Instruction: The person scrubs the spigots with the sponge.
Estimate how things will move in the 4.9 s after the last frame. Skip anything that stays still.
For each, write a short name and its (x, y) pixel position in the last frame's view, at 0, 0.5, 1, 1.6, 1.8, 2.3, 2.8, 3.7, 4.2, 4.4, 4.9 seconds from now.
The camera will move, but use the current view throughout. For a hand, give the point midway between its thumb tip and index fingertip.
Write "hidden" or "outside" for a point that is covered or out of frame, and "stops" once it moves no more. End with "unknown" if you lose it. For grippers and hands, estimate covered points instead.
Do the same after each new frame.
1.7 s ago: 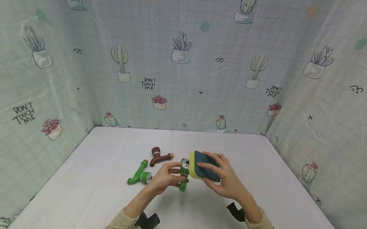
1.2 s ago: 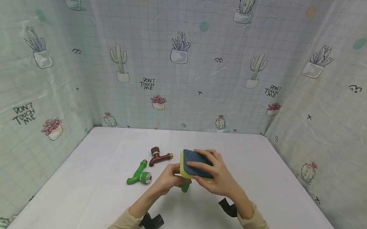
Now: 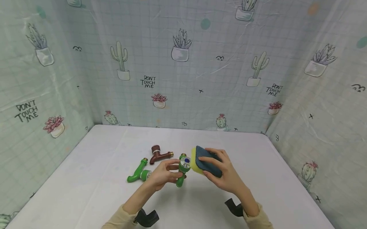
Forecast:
yellow and blue sponge: (206, 162) (226, 163) (238, 168) (232, 168) (232, 170) (225, 172) (225, 173) (224, 175) (220, 176) (216, 177) (206, 173)
green spigot: (183, 170) (186, 158) (191, 158) (189, 160) (189, 160) (186, 164) stops
green spigot: (139, 173) (139, 173) (139, 173) (139, 173) (139, 173) (139, 173) (139, 173) (144, 171) (150, 174) (160, 177) (176, 176)
left hand: (182, 168) (179, 159) (185, 157) (182, 155) (180, 155) unknown
right hand: (200, 166) (220, 167) (232, 172) (226, 173) (225, 174) (219, 176) (218, 177) (216, 180) (212, 181) (209, 181) (199, 180)

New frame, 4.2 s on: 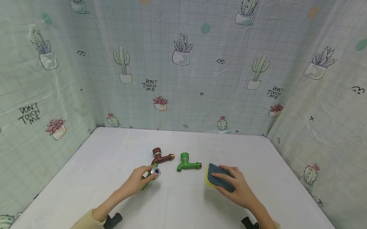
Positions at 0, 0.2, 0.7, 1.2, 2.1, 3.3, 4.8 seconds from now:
yellow and blue sponge: (220, 177) (216, 178) (206, 174) (199, 175) (206, 167) (194, 169) (208, 167)
green spigot: (151, 174) (160, 177) (176, 176) (180, 174) (183, 174) (178, 166) (180, 168)
left hand: (155, 172) (158, 169) (170, 159) (176, 158) (179, 162) (171, 157) (172, 160)
right hand: (212, 182) (209, 182) (199, 181) (189, 184) (197, 171) (189, 176) (203, 177)

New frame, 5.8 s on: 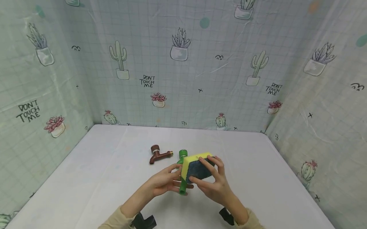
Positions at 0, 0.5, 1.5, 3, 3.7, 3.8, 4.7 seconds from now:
yellow and blue sponge: (197, 168) (191, 177) (199, 170) (214, 165) (207, 167) (210, 166) (195, 179)
green spigot: (183, 184) (174, 178) (180, 177) (183, 165) (184, 166) (183, 166) (179, 171)
left hand: (183, 166) (179, 164) (175, 165) (172, 155) (171, 156) (171, 156) (175, 158)
right hand: (191, 182) (187, 190) (192, 181) (206, 174) (199, 176) (201, 175) (188, 191)

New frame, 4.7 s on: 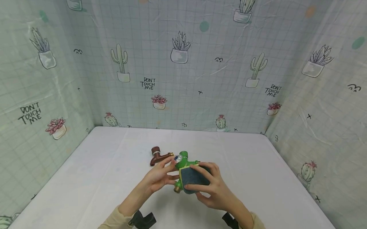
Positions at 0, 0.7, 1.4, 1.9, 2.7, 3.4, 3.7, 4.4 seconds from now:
yellow and blue sponge: (195, 179) (193, 184) (205, 171) (205, 169) (203, 172) (201, 174) (199, 174) (198, 161)
left hand: (175, 158) (180, 162) (180, 167) (178, 171) (179, 173) (176, 166) (179, 166) (180, 170)
right hand: (189, 191) (190, 198) (200, 180) (201, 176) (198, 179) (195, 184) (192, 184) (191, 167)

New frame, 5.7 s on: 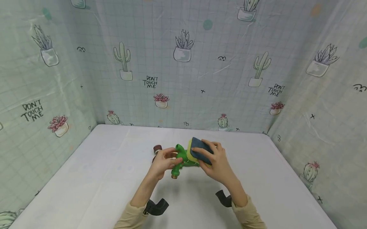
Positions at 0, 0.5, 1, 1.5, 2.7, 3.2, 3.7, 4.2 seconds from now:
yellow and blue sponge: (200, 151) (204, 153) (207, 153) (208, 160) (204, 162) (205, 161) (204, 169) (207, 161)
green spigot: (181, 158) (183, 156) (186, 155) (184, 158) (180, 160) (183, 166) (180, 160) (183, 164)
left hand: (180, 155) (180, 154) (179, 152) (178, 155) (179, 160) (182, 164) (179, 159) (181, 164)
right hand: (194, 156) (201, 158) (204, 160) (202, 170) (196, 168) (198, 165) (197, 177) (200, 165)

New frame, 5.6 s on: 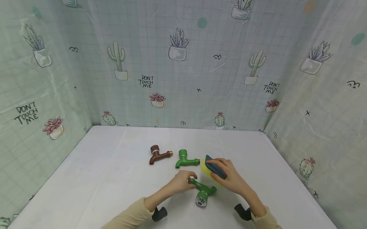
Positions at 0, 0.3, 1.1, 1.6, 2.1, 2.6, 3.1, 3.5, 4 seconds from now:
yellow and blue sponge: (213, 167) (219, 171) (223, 178) (209, 174) (200, 167) (203, 160) (201, 161) (200, 161) (200, 153)
green spigot: (203, 191) (204, 193) (201, 197) (187, 175) (180, 170) (183, 165) stops
left hand: (195, 184) (203, 187) (201, 196) (192, 173) (183, 166) (180, 161) stops
right hand: (207, 169) (212, 172) (217, 180) (204, 179) (193, 173) (198, 164) (196, 167) (194, 166) (194, 156)

